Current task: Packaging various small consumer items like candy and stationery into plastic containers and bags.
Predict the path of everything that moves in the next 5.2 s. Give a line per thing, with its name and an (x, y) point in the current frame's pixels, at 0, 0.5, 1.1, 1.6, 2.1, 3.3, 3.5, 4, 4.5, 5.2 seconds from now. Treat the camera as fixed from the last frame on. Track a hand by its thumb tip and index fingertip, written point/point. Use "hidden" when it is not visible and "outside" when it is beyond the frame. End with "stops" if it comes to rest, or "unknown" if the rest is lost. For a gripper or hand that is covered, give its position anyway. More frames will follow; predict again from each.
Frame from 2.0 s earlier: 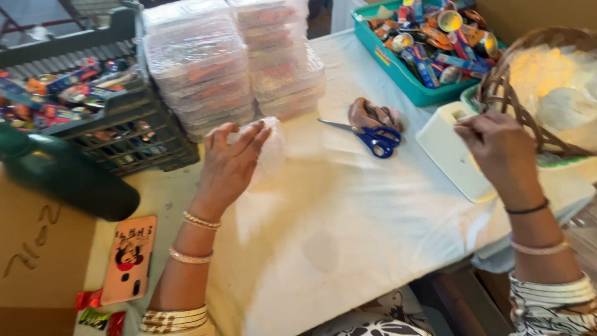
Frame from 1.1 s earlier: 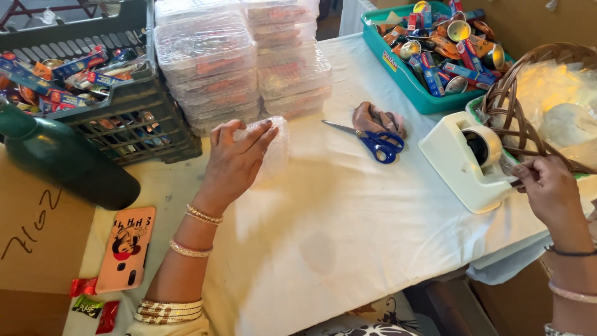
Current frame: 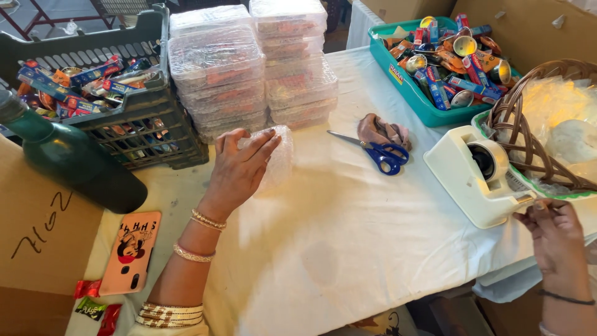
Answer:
bubble-wrapped plastic container: (273, 154) (272, 153) (272, 150) (270, 147) (271, 150) (269, 149) (269, 149) (270, 150) (267, 153) (262, 157)
strip of clear tape: (528, 195) (489, 218) (292, 137) (283, 134) (281, 136) (279, 135) (279, 135) (282, 137) hidden hidden
left hand: (265, 160)/(277, 136) (267, 159)/(278, 138) (266, 162)/(280, 139) (268, 160)/(275, 139) (267, 164)/(282, 138) (268, 161)/(276, 136) (267, 162)/(276, 137) (265, 160)/(273, 136) (269, 159)/(273, 128) (259, 161)/(255, 137)
right hand: (539, 205)/(540, 209) (506, 212)/(503, 219) (294, 138)/(301, 142) (283, 139)/(293, 137) (285, 143)/(292, 137) (283, 147)/(289, 131) (284, 147)/(290, 131) (286, 153)/(288, 134) (285, 146)/(280, 121) (282, 146)/(274, 126)

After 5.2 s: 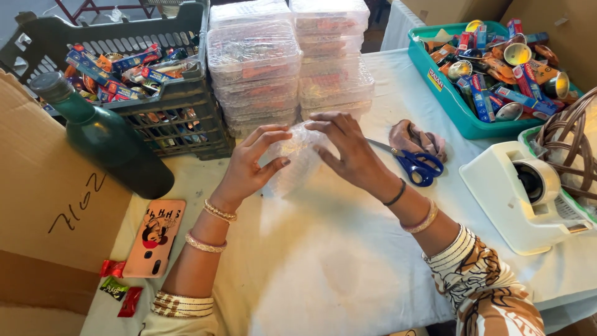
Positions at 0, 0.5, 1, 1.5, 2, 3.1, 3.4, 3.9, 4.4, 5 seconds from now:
bubble-wrapped plastic container: (294, 157) (302, 157) (308, 151) (309, 150) (303, 154) (308, 147) (311, 149) (303, 150) (299, 152) (301, 147)
strip of clear tape: hidden hidden hidden hidden hidden hidden hidden (555, 193) (552, 202) (562, 208)
left hand: (291, 160)/(289, 136) (307, 165)/(294, 135) (311, 169)/(305, 148) (303, 169)/(308, 145) (300, 162)/(298, 146) (298, 173)/(297, 149) (300, 176)/(300, 154) (293, 173)/(290, 153) stops
right hand: (316, 147)/(309, 127) (319, 151)/(310, 127) (317, 151)/(313, 142) (313, 168)/(308, 157) (317, 155)/(313, 131) (312, 163)/(308, 154) (338, 191)/(339, 180) (565, 197)/(570, 202) (552, 209)/(560, 208) (577, 218)/(578, 216)

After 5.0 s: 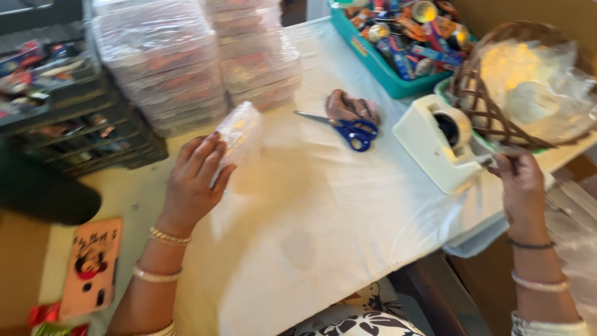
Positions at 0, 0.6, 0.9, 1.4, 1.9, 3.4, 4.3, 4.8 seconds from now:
strip of clear tape: (485, 152) (493, 164) (480, 185) (327, 152) (229, 130) (227, 136) hidden hidden
left hand: (232, 165)/(223, 144) (237, 166)/(225, 142) (235, 166)/(224, 144) (236, 163)/(223, 144) (236, 164)/(225, 146) (237, 164)/(233, 143) (232, 154)/(220, 140) (231, 156)/(199, 123)
right hand: (497, 159)/(497, 157) (504, 172)/(502, 177) (500, 178)/(498, 185) (330, 149)/(334, 147) (231, 136)/(241, 134) (235, 148)/(229, 136) (236, 150)/(217, 117) (237, 151)/(223, 121)

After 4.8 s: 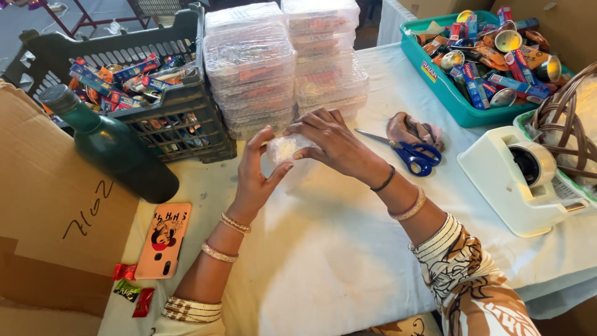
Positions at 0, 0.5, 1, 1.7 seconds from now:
bubble-wrapped plastic container: (291, 152) (258, 147) (284, 136) (287, 154)
left hand: (290, 163)/(269, 131) (295, 178)/(300, 162) (254, 138)/(223, 113) (257, 149)/(248, 139)
right hand: (296, 159)/(288, 131) (303, 136)/(301, 120) (315, 128)/(314, 101) (319, 120)/(306, 119)

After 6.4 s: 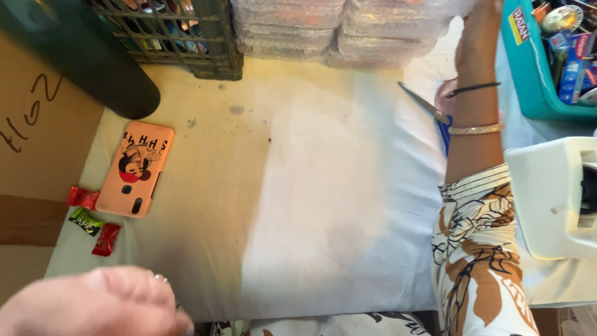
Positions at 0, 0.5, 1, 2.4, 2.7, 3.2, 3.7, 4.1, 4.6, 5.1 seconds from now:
small red toothpaste box: hidden hidden hidden hidden hidden hidden (353, 64) (376, 76) stops
right hand: outside outside (337, 109)/(356, 120) (333, 112)/(359, 123) (333, 113)/(359, 124) (331, 115)/(350, 124) (386, 61)/(353, 88) (379, 66)/(355, 81) (366, 75)/(352, 85) (364, 81)/(353, 90)

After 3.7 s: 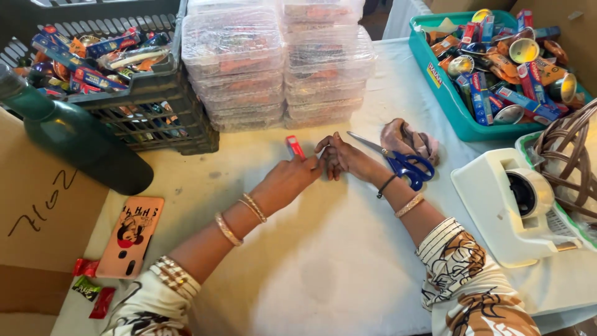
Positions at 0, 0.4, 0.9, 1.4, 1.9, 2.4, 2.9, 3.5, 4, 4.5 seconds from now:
small red toothpaste box: (296, 148) (302, 161) stops
small orange packet: hidden hidden hidden hidden hidden hidden (121, 24) (282, 171) (277, 161) (312, 146)
small dark green item: hidden hidden hidden hidden hidden hidden hidden (263, 191) (264, 191) (253, 170)
crumpled pinkish-brown cloth: (409, 141) (409, 141) (409, 141) (409, 141) (409, 141) (409, 141) (409, 141) (409, 141) (405, 129) (298, 175)
left hand: (306, 179)/(317, 169) (287, 141)/(291, 137) (146, 54)/(145, 55) (156, 78)/(136, 89) (153, 73)/(141, 85) (146, 79)/(132, 79) (139, 45)/(112, 28) (280, 174)/(278, 159) (282, 166)/(272, 156) (288, 169)/(294, 160)
right hand: (337, 132)/(318, 156) (333, 136)/(320, 150) (324, 145)/(317, 154) (324, 150)/(319, 158) (326, 153)/(321, 160) (324, 154)/(320, 161) (321, 157)/(317, 161) (354, 135)/(358, 128) (405, 114)/(399, 112) (293, 174)/(282, 163)

